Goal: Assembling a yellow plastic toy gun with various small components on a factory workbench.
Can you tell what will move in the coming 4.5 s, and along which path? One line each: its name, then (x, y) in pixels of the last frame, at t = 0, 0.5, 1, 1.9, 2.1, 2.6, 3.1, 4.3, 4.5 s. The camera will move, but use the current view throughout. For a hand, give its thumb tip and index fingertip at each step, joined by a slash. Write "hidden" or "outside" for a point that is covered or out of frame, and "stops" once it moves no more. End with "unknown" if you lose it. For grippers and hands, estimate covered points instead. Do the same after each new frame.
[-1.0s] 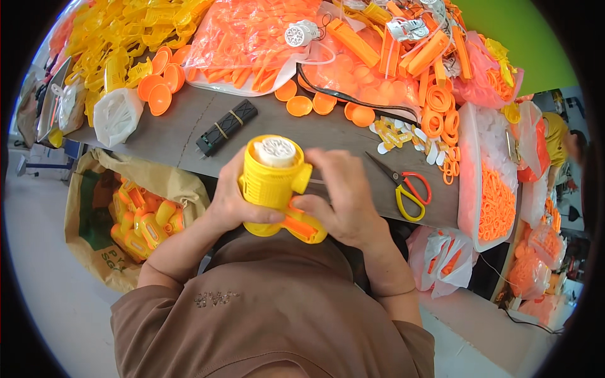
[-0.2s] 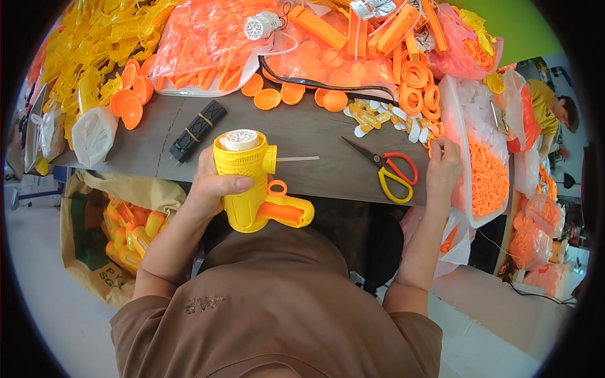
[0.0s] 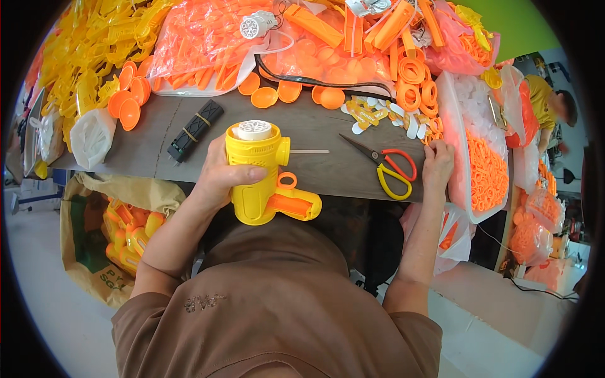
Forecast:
yellow toy gun body: (257, 176) (266, 168) (260, 174) (261, 187) (258, 203) (249, 187) (245, 190) (258, 208) (265, 205)
small thin orange ring: hidden (416, 140) (306, 157) (299, 170) (297, 190) (285, 170) (274, 167) (291, 196) (298, 194)
left hand: (258, 174)/(271, 139) (270, 159)/(282, 129) (273, 173)/(278, 136) (278, 206)/(268, 151) (275, 227)/(266, 168) (264, 205)/(258, 147) (250, 192)/(259, 154) (265, 219)/(274, 176) (276, 215)/(281, 174)
right hand: (429, 147)/(432, 146) (415, 151)/(419, 145) (315, 167)/(303, 109) (296, 184)/(298, 168) (290, 205)/(301, 193) (291, 196)/(299, 168) (409, 107)/(413, 106) (313, 170)/(313, 150) (312, 163)/(316, 150)

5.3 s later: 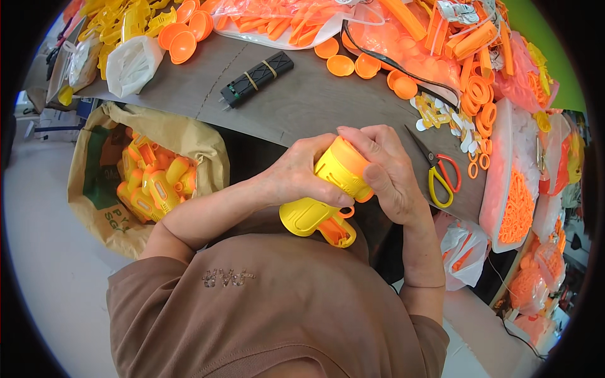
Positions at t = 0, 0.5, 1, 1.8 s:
yellow toy gun body: (326, 189) (320, 209) (322, 205) (346, 162)
small thin orange ring: (365, 195) (357, 207) (359, 204) (373, 201)
wide orange muzzle ring: (352, 157) (337, 182) (340, 177) (414, 167)
left hand: (344, 203)/(355, 158) (330, 224)/(345, 166) (336, 222)/(347, 158) (324, 151)/(329, 130)
right hand: (365, 172)/(344, 133) (335, 219)/(348, 177) (345, 217)/(356, 177) (418, 170)/(404, 137)

